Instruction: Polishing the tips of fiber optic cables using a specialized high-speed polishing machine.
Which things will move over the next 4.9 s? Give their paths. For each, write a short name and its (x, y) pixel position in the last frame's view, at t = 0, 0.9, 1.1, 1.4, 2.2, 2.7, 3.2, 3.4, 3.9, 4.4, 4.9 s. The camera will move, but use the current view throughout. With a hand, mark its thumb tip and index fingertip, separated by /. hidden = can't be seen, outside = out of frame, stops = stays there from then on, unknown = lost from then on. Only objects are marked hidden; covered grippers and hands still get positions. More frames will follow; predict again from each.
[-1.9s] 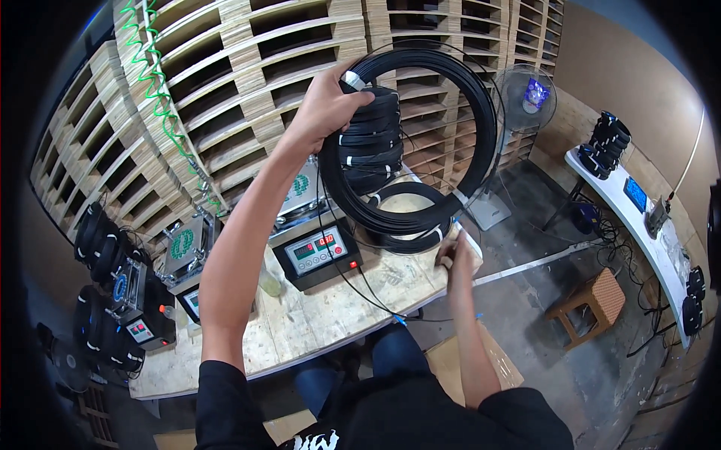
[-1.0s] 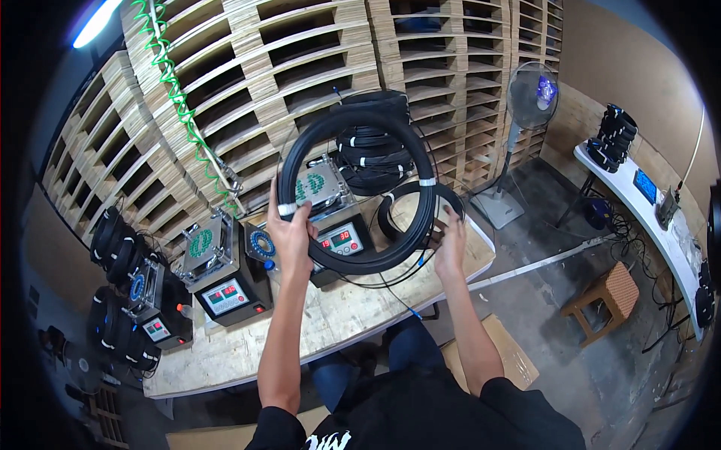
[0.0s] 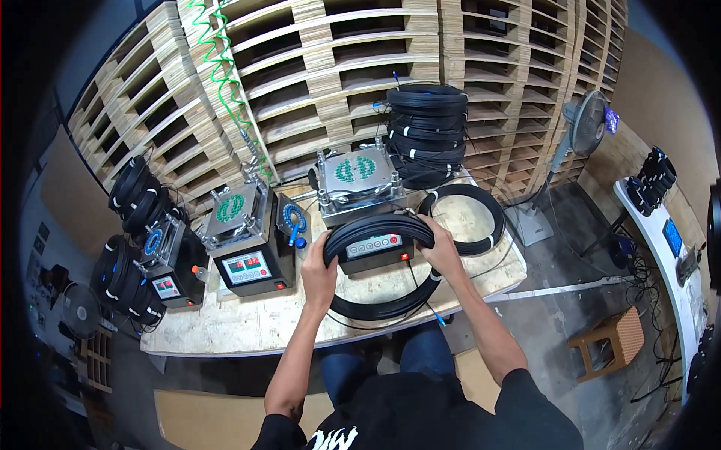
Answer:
coiled black fiber optic cable with blue connectors: (379, 267) (365, 270) (361, 251) (363, 221) (361, 208) (366, 218) (367, 216) (365, 217) (366, 215) stops
left hand: (334, 257)/(326, 235) (342, 241)/(368, 215) (327, 217)/(328, 188) (305, 204)/(294, 186) (295, 195)/(303, 199) (301, 220)/(301, 212) (301, 252)/(297, 231) (301, 274)/(305, 262) (319, 293)/(312, 287) (347, 250)/(359, 247) (364, 228)/(379, 237)
right hand: (420, 246)/(416, 218) (457, 216)/(456, 186) (481, 211)/(478, 209) (456, 199)/(447, 196) (410, 166)/(408, 176) (414, 181)/(413, 192) (439, 204)/(435, 201) (455, 227)/(455, 213) (456, 273)/(453, 265) (389, 256)/(387, 257) (377, 258)/(377, 257)

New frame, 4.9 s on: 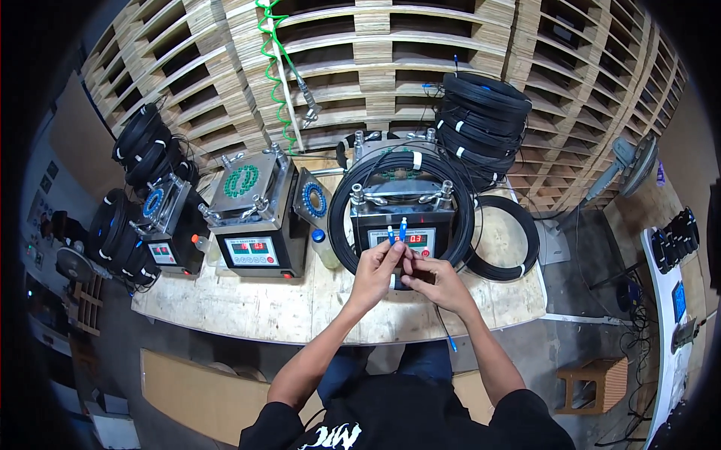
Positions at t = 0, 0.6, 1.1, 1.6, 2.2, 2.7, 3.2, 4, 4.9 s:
left hand: (401, 244)/(415, 254) (410, 257)/(420, 268) (407, 263)/(412, 251) (418, 252)/(418, 251) (399, 223)/(397, 222) (430, 263)/(432, 255) (411, 233)/(409, 233) (225, 252)/(226, 251) (420, 267)/(412, 249)
right hand: (407, 277)/(407, 274) (416, 252)/(406, 239) (412, 262)/(404, 256) (420, 261)/(410, 257) (425, 270)/(418, 271) (429, 272)/(425, 281) (426, 264)/(421, 264) (429, 259)/(424, 261) (432, 256)/(425, 249)

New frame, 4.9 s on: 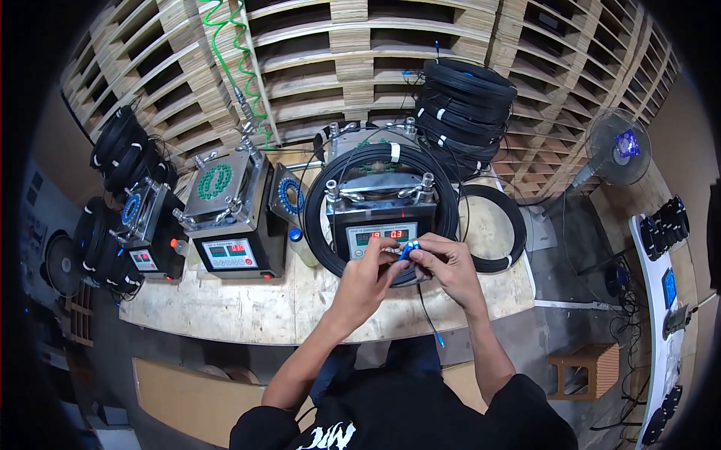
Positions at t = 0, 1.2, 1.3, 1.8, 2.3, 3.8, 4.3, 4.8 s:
left hand: (403, 266)/(393, 247) (360, 140)/(360, 136) (361, 137)/(360, 134) (363, 140)/(362, 134) (363, 139)/(367, 132) (291, 113)/(302, 115) (268, 111)/(294, 98) (364, 141)/(367, 135)
right hand: (414, 255)/(407, 247) (388, 138)/(385, 138) (385, 135)/(383, 136) (385, 141)/(370, 142) (394, 145)/(384, 139) (442, 113)/(432, 105) (397, 143)/(394, 139) (384, 145)/(386, 139)

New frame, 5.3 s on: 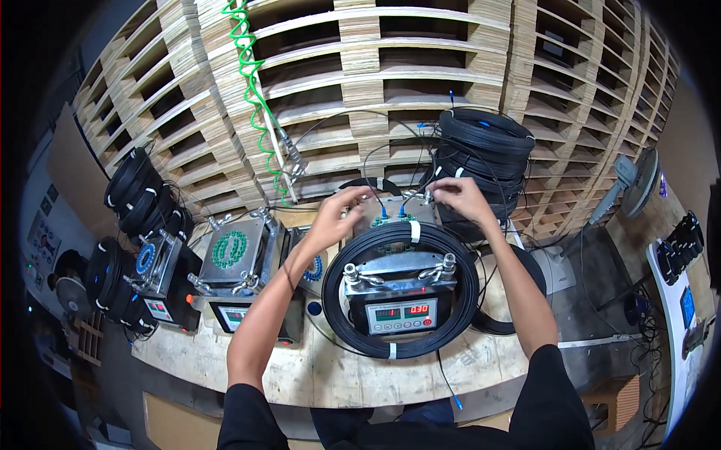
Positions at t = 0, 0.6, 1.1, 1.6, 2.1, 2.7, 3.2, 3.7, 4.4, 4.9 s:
left hand: (363, 211)/(372, 195) (376, 196)/(392, 184) (373, 205)/(390, 185) (363, 211)/(391, 186) (367, 210)/(393, 185) (360, 168)/(382, 186) (345, 178)/(349, 185) (345, 180)/(351, 191) (339, 187)/(346, 193) (263, 203)/(275, 188)
right hand: (432, 193)/(426, 189) (423, 172)/(425, 187) (428, 177)/(429, 179) (431, 180)/(427, 174) (437, 178)/(432, 170) (424, 202)/(437, 168) (431, 202)/(433, 182) (425, 201)/(428, 180) (438, 180)/(434, 189) (463, 201)/(463, 191)

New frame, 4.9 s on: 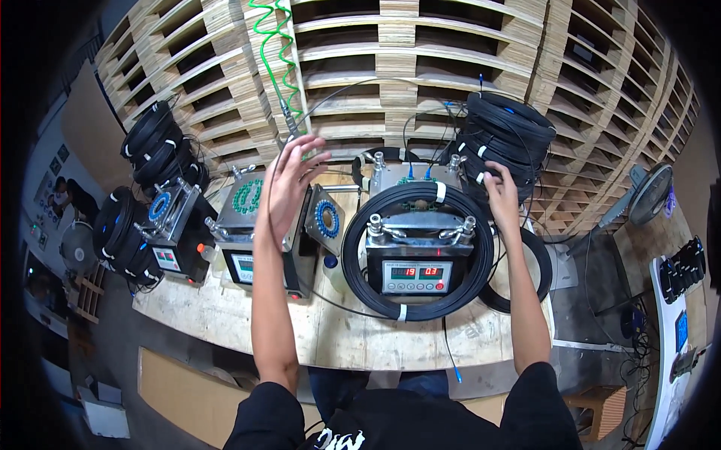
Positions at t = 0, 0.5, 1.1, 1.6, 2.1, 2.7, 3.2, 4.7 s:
left hand: (298, 149)/(309, 138) (348, 237)/(348, 224) (366, 236)/(358, 230) (363, 242)/(358, 235) (360, 232)/(357, 236) (360, 231)/(355, 238) (359, 231)/(357, 238) (355, 292)/(348, 282)
right hand: (484, 175)/(484, 166) (468, 241)/(467, 221) (456, 256)/(454, 229) (456, 257)/(454, 229) (466, 248)/(477, 241) (483, 235)/(486, 228) (480, 233)/(480, 235) (466, 310)/(480, 294)

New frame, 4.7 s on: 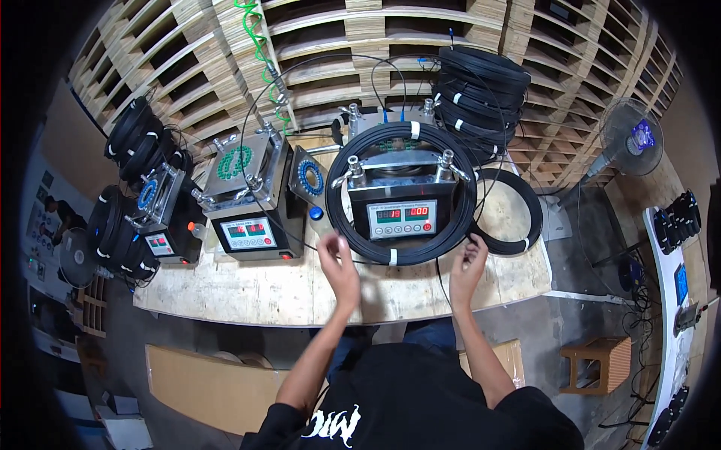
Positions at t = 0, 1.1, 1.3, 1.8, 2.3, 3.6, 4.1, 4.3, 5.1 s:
left hand: (342, 240)/(335, 232) (303, 215)/(298, 199) (316, 191)/(308, 178) (318, 172)/(317, 160) (324, 162)/(327, 147) (341, 129)/(334, 128) (353, 126)/(341, 118) (353, 129)/(346, 122) (353, 127)/(346, 123)
right hand: (457, 251)/(470, 233) (488, 188)/(482, 175) (487, 172)/(475, 162) (476, 155)/(463, 150) (474, 147)/(469, 134) (452, 121)/(452, 130) (437, 122)/(439, 119) (442, 123)/(443, 120) (440, 124)/(445, 114)

